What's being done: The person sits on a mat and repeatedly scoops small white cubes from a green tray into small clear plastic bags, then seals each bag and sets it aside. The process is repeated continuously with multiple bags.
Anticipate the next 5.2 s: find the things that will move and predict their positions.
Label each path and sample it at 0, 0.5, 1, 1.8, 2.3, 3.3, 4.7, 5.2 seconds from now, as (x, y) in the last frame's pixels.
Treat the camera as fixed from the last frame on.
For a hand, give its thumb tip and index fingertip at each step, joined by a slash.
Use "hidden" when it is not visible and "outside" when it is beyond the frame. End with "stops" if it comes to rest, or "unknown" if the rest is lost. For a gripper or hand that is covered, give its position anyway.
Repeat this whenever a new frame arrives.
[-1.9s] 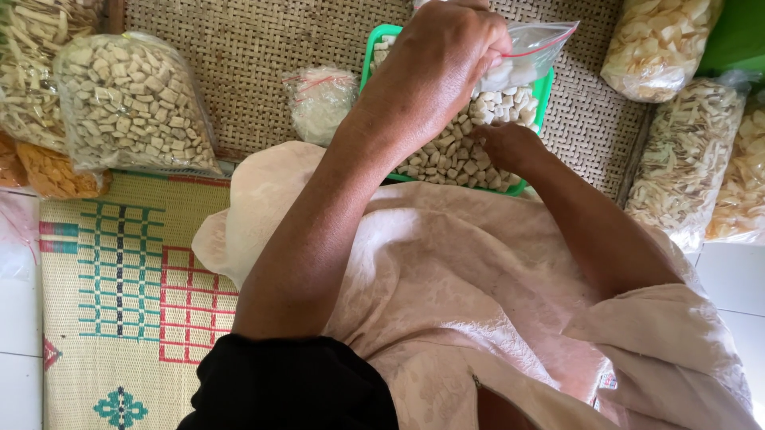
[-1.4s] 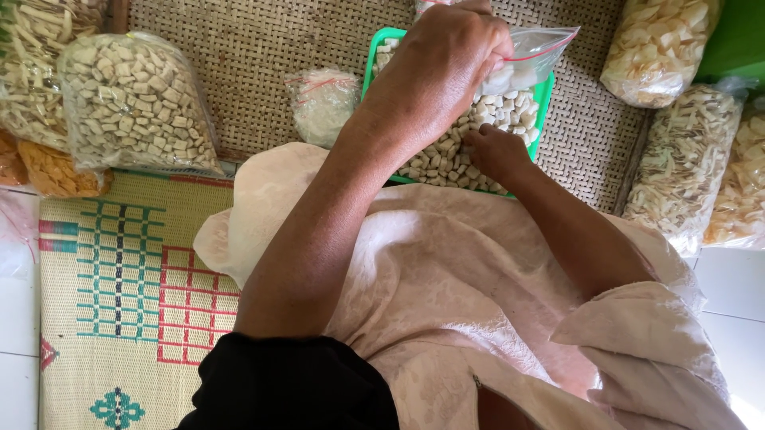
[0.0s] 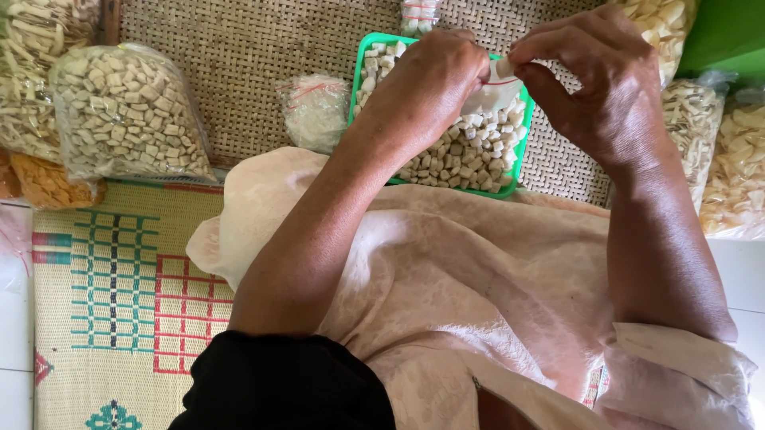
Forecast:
small clear zip bag of white cubes: (494, 87) (493, 84) (505, 75) (489, 59) (493, 61) (488, 62) (494, 87) (499, 80)
left hand: (463, 81)/(469, 94) (465, 83)/(473, 92) (481, 65)/(483, 80) (462, 49)/(461, 64) (463, 47)/(464, 69) (456, 50)/(462, 73) (481, 82)/(476, 88) (473, 75)/(470, 83)
right hand: (513, 55)/(514, 61) (527, 62)/(514, 61) (487, 111)/(493, 47) (486, 121)/(477, 109) (474, 156)/(468, 152) (464, 152)/(466, 154) (523, 47)/(530, 56) (539, 60)/(540, 44)

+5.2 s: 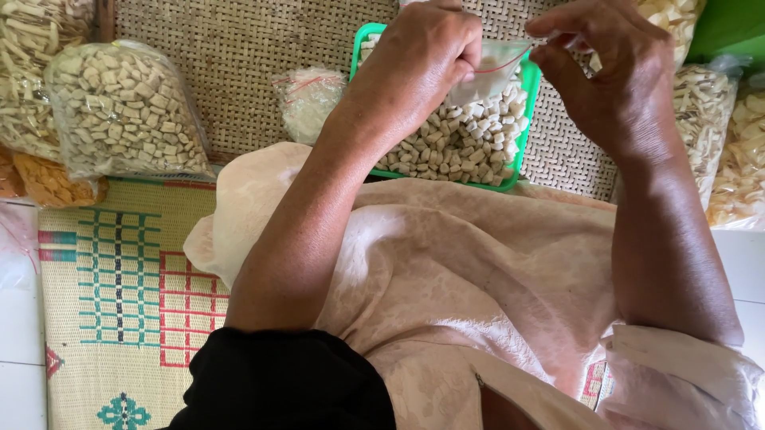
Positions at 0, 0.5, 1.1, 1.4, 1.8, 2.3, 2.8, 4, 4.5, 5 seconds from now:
small clear zip bag of white cubes: (490, 69) (493, 65) (484, 69) (484, 67) (477, 61) (475, 63) (483, 74) (484, 90) (498, 63) (504, 66)
left hand: (463, 65)/(459, 74) (467, 60)/(466, 68) (450, 61)/(458, 62) (447, 54)/(453, 60) (446, 47)/(451, 53) (447, 48)/(447, 56) (466, 70)/(451, 72) (473, 76)/(464, 80) (496, 90)/(482, 6) (485, 76)/(496, 57)
right hand: (532, 47)/(532, 30) (491, 73)/(504, 53) (494, 86)/(498, 57) (490, 131)/(487, 130) (489, 160)/(482, 151) (481, 157)/(482, 149) (538, 17)/(549, 16) (491, 82)/(492, 64) (510, 61)/(519, 40) (509, 56)/(511, 42)

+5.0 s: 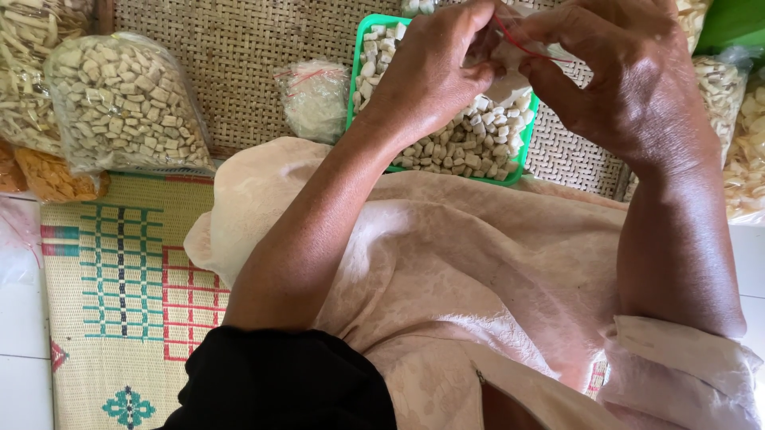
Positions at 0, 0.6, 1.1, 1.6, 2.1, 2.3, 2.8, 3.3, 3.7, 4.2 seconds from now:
left hand: (492, 67)/(504, 47) (523, 81)/(520, 48) (528, 76)/(514, 57) (524, 86)/(519, 58) (528, 77)/(517, 59) (524, 80)/(511, 62) (522, 86)/(502, 61) (520, 85)/(511, 57) (522, 85)/(506, 59) (514, 81)/(503, 54)
right hand: (517, 46)/(519, 31) (517, 50)/(515, 30) (528, 48)/(515, 38) (547, 46)/(513, 39) (554, 43)/(523, 40) (541, 65)/(520, 45) (531, 64)/(516, 54) (531, 62)/(517, 49) (530, 55)/(529, 50) (546, 56)/(533, 43)

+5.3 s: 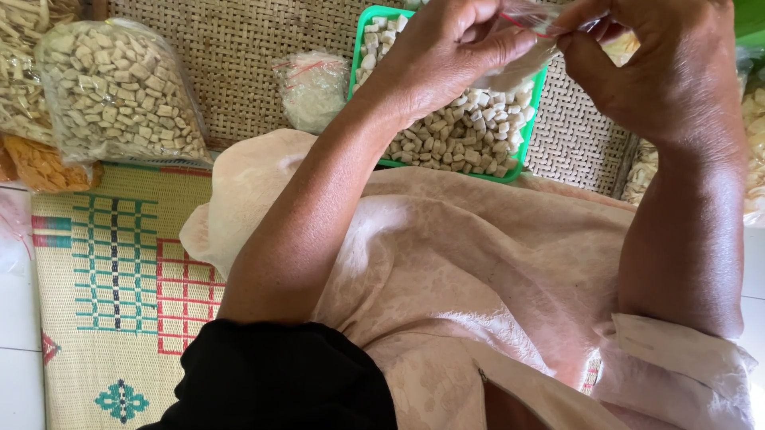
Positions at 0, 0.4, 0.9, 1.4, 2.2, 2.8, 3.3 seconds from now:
left hand: (529, 45)/(513, 39) (528, 22)/outside (520, 49)/(523, 6) (518, 30)/(508, 31) (520, 28)/(496, 44) (516, 35)/(511, 34) (516, 38)/(516, 31)
right hand: (574, 28)/(557, 30) (573, 34)/(559, 32) (551, 42)/(549, 45) (539, 41)/(553, 4) (534, 32)/(550, 35) (558, 28)/(572, 34) (560, 33)/(575, 37)

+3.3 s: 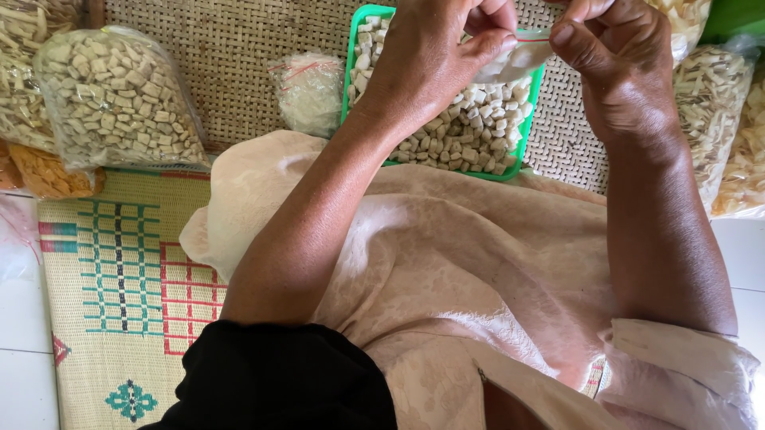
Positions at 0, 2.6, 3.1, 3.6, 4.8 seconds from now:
left hand: (503, 36)/(502, 29) outside unknown

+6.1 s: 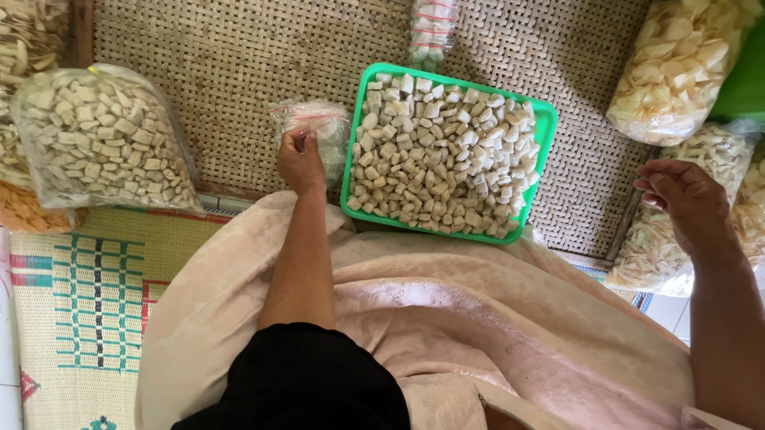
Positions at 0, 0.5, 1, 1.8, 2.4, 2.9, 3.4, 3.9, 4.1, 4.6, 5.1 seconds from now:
small empty clear zip bag: (310, 124) (357, 131) (498, 239) (531, 226) (591, 188) (559, 216) (531, 231) (517, 209) (535, 185) (513, 174) (503, 174)
left hand: (313, 135)/(309, 133) (353, 118)/(335, 123) (532, 237)/(505, 211) (516, 170)/(524, 178) (551, 204)/(555, 203) (536, 220)/(546, 219) (502, 217)/(506, 209) (485, 187)/(529, 183) (487, 204)/(507, 208) (471, 169)/(481, 162) (453, 171)/(471, 168)
right hand: (654, 178)/(648, 168) (670, 172)/(660, 165) (514, 267)/(529, 214) (563, 273)/(530, 229) (617, 185)/(614, 172) (547, 202)/(554, 195) (527, 218)/(528, 214) (525, 200)/(521, 196) (529, 197)/(534, 193) (548, 181)/(564, 162) (467, 223)/(467, 210)

